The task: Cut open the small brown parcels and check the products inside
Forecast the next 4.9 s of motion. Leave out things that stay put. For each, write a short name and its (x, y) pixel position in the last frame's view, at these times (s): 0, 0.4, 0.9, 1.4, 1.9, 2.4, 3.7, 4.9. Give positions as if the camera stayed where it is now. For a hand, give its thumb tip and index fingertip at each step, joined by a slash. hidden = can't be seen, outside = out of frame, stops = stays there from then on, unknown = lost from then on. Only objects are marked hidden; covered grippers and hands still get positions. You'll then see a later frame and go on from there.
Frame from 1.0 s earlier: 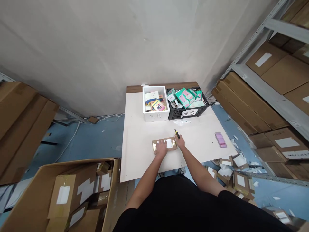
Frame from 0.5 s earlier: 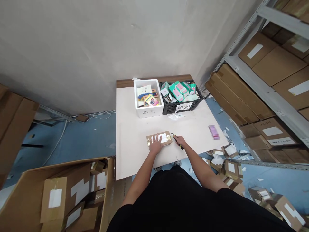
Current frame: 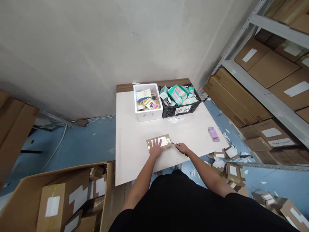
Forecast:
black and yellow utility knife: (180, 148) (177, 145) (172, 148) (173, 141) (169, 148) (170, 148) hidden (174, 141)
left hand: (163, 147)/(161, 139) (163, 148)/(161, 139) (158, 143)/(157, 138) (159, 148)/(159, 145) (155, 149)/(151, 142) (156, 145)/(151, 136) (161, 148)/(156, 137) (162, 148)/(156, 143)
right hand: (174, 143)/(178, 149) (171, 141)/(175, 146) (167, 144)/(171, 146) (171, 135)/(171, 139) (167, 141)/(166, 144) (167, 141)/(167, 144) (157, 144)/(159, 139) (170, 140)/(173, 140)

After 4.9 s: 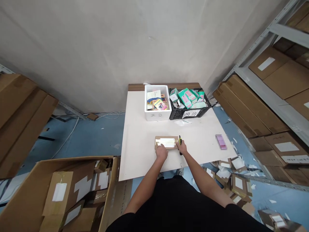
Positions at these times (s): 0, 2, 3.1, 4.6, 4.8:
black and yellow utility knife: (180, 144) (179, 150) (182, 136) (189, 149) (186, 145)
left hand: (167, 149)/(162, 143) (164, 141)/(164, 136) (170, 149)/(167, 142) (171, 147)/(171, 140) (171, 148)/(171, 140)
right hand: (177, 142)/(179, 143) (175, 144)/(178, 148) (177, 136)/(181, 137) (182, 144)/(186, 150) (180, 141)/(184, 146)

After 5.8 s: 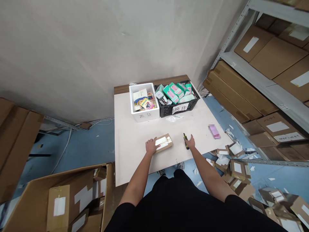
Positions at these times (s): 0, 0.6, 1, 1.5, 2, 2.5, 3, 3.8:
left hand: (159, 144)/(156, 138) (156, 142)/(155, 146) (153, 146)/(148, 140) (159, 150)/(162, 147) (165, 158)/(165, 153) (167, 158)/(166, 157) stops
right hand: (186, 140)/(189, 135) (165, 145)/(165, 139) (164, 145)/(166, 139) (171, 143)/(170, 136) (166, 139)/(163, 129) (165, 139)/(164, 135) (162, 142)/(162, 137) (167, 140)/(165, 137)

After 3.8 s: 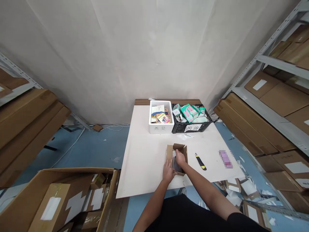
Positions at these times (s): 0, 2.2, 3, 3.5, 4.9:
small brown parcel: (177, 159) (145, 156) stops
pink illustrated booklet: hidden (173, 161) (183, 141) (184, 132) (167, 129)
clear plastic wrapping: (177, 161) (185, 162) stops
right hand: (178, 156)/(176, 153) (183, 175)/(178, 165) (207, 152)/(201, 142) (208, 152)/(203, 140) (180, 131)/(178, 128)

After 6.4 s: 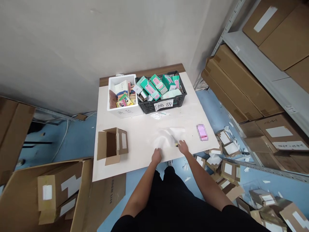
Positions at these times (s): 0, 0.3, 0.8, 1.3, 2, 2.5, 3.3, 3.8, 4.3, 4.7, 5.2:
small brown parcel: (113, 145) (113, 145) (118, 144) (132, 148) (144, 143) (210, 148) hidden hidden hidden hidden hidden
clear plastic wrapping: (168, 139) (164, 139) (131, 147) (132, 149) (145, 138) (205, 146) hidden hidden hidden hidden hidden
left hand: (160, 157)/(161, 149) (164, 157)/(171, 149) (115, 161)/(114, 154) (129, 168)/(130, 165) (138, 163)/(140, 162) (203, 164)/(205, 163) (210, 165)/(216, 157) unknown
right hand: (178, 144)/(177, 141) (164, 146)/(164, 144) (128, 150)/(128, 147) (117, 163)/(118, 162) (149, 161)/(149, 159) (213, 172)/(213, 169) (220, 171)/(223, 163) (178, 166)/(178, 156) (70, 218)/(59, 209) outside (9, 223)/outside

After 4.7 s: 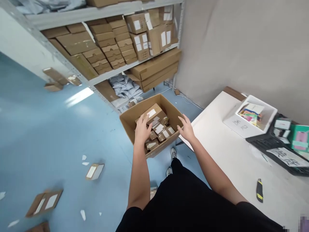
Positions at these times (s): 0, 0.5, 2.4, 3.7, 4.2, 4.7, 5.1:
larger brown parcel with white label: (152, 114) (152, 114) (153, 121) (156, 101) (231, 127) (242, 153) (243, 150)
left hand: (151, 124)/(149, 115) (140, 117)/(137, 111) (153, 125)/(152, 124) (153, 107)/(151, 100) (219, 134)/(223, 126) (226, 161)/(232, 154) (238, 148)/(245, 137)
right hand: (178, 126)/(178, 117) (161, 111)/(159, 105) (153, 127)/(153, 124) (164, 106)/(163, 99) (233, 142)/(237, 136) (241, 174)/(243, 163) (245, 172)/(244, 160)

